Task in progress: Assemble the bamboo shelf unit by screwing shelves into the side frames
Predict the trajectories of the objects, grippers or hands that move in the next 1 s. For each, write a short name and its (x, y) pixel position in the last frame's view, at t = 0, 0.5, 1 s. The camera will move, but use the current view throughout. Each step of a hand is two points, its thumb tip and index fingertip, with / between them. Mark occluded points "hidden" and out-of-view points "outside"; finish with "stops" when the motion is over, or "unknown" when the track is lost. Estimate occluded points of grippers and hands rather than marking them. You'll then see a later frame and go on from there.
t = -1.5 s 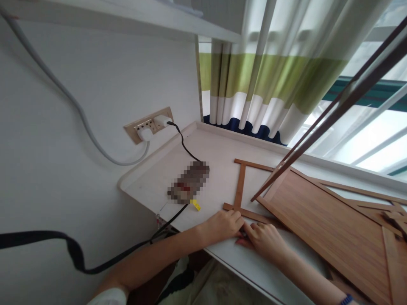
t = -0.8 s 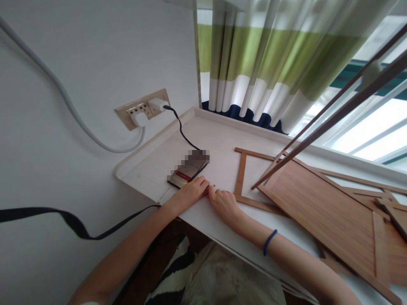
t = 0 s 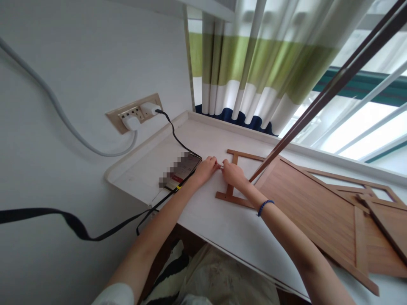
right hand: (220, 174)/(223, 169) (221, 165)/(223, 160) (310, 175)/(279, 163)

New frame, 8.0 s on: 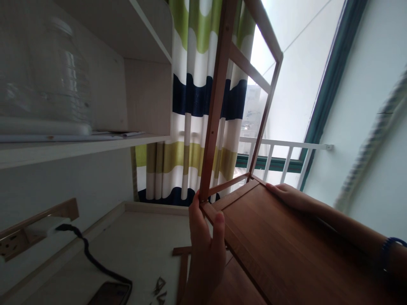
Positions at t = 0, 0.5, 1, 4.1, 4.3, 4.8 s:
bamboo side frame with attached shelf: (228, 180) (230, 182) (239, 184) (194, 173) (193, 177) (187, 171)
bamboo shelf panel: (293, 250) (300, 246) (328, 267) (282, 186) (291, 198) (299, 215)
left hand: (215, 211)/(198, 194) (232, 240)/(208, 200) (239, 214)/(234, 203) (217, 193)/(209, 186) (223, 198)/(215, 192) unknown
right hand: (265, 183)/(267, 202) (267, 183)/(268, 201) (275, 181)/(277, 200) outside outside outside/(300, 293)

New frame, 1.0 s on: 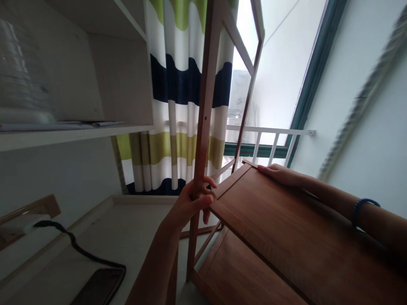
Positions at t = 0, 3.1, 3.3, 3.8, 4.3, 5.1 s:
bamboo side frame with attached shelf: (219, 169) (175, 161) (175, 165) (174, 161) (200, 167) (232, 174)
bamboo shelf panel: (293, 233) (258, 168) (265, 179) (272, 192) (280, 206) (309, 266)
left hand: (214, 195)/(214, 186) (193, 177)/(185, 171) (198, 181)/(191, 176) unknown
right hand: (256, 165)/(258, 183) (324, 280)/(322, 273) (290, 290)/(285, 275) (279, 269)/(277, 258) (304, 279)/(301, 266) outside/(339, 265)

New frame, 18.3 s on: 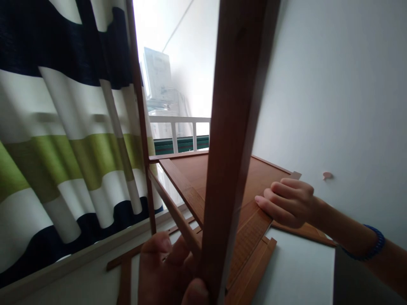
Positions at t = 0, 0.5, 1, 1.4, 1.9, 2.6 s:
bamboo side frame with attached shelf: hidden (173, 211) (175, 212) (172, 215) (170, 214) (172, 219)
bamboo shelf panel: (245, 191) (242, 187) (236, 191) (234, 193) (234, 194) (235, 197)

